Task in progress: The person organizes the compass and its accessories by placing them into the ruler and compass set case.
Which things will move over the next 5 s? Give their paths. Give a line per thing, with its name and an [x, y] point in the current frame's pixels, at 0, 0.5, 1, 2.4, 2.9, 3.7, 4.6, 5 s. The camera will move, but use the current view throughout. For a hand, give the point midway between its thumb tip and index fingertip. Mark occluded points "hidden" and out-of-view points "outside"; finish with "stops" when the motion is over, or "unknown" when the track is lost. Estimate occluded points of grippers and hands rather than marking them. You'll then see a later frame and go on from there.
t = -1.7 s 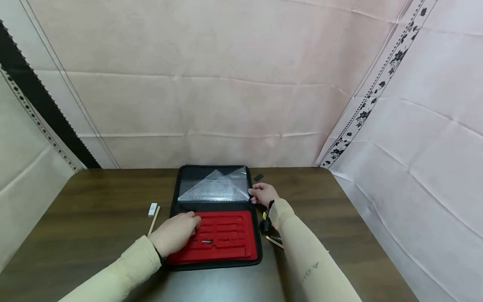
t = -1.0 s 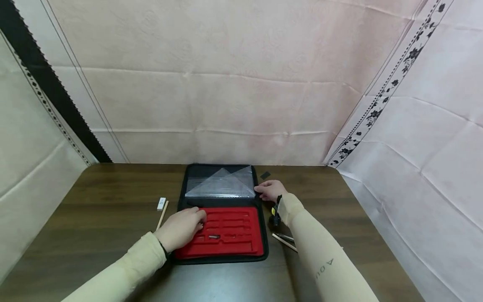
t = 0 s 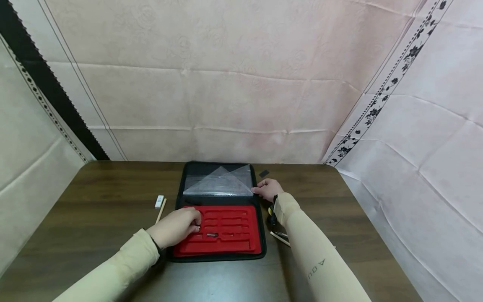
white eraser: [159, 201] [159, 201] [159, 201] [160, 200] [197, 226] [197, 235] stops
left hand: [197, 228] [192, 225] [192, 226] [155, 203] [192, 226] [194, 236] stops

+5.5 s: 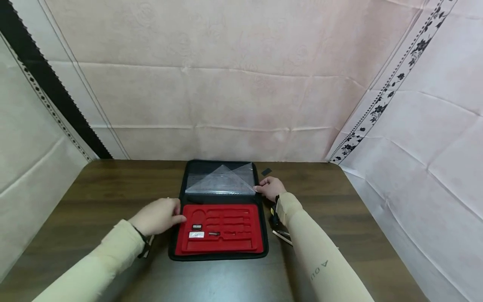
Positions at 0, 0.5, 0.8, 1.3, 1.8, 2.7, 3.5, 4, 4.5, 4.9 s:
left hand: [179, 220] [147, 230] [147, 232] [147, 229] [200, 223] [228, 233] [225, 233] [227, 231] [216, 229] [180, 224]

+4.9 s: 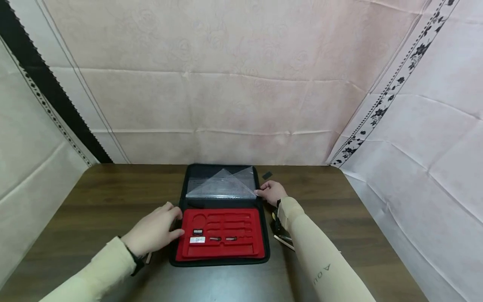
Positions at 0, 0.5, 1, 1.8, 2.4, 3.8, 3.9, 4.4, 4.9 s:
left hand: [181, 228] [153, 249] [147, 252] [179, 228] [205, 220] stops

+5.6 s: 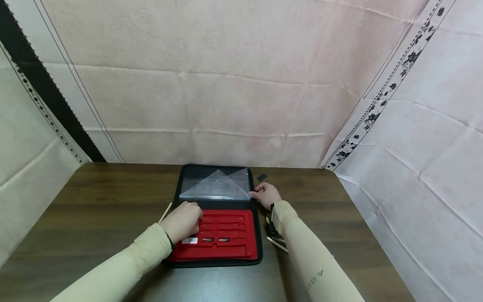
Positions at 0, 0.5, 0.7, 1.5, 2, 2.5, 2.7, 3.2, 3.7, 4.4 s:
wooden pencil: [165, 214] [165, 214] [165, 214] hidden hidden hidden hidden hidden hidden [150, 233]
left hand: [196, 226] [198, 221] [196, 221] [192, 220] [193, 220] [191, 220] [190, 217] [189, 217] [180, 217] [152, 229]

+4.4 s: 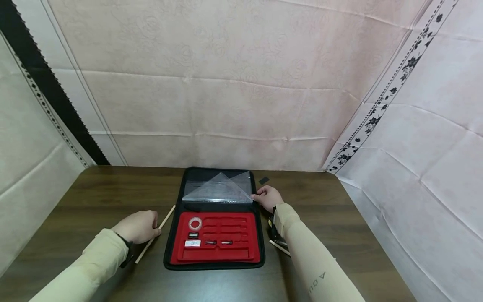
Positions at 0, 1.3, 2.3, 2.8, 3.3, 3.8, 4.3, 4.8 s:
wooden pencil: [155, 234] [206, 234] [222, 255] [223, 255] [234, 255] [241, 255] [238, 257] [217, 257]
left hand: [156, 231] [198, 240] [216, 256] [217, 256] [228, 261] [232, 260] [229, 260] [181, 200]

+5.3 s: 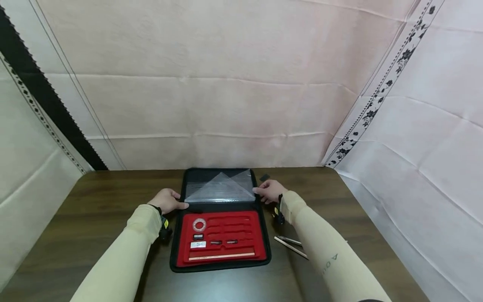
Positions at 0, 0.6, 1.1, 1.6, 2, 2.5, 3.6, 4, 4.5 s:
small flat black rectangular piece: [265, 178] [266, 176] [266, 178] [269, 181] [270, 181] [246, 167] [203, 180] hidden hidden
right hand: [256, 190] [264, 177] [265, 180] [268, 182] [269, 182] [245, 167] [202, 180] [202, 182] [256, 186]

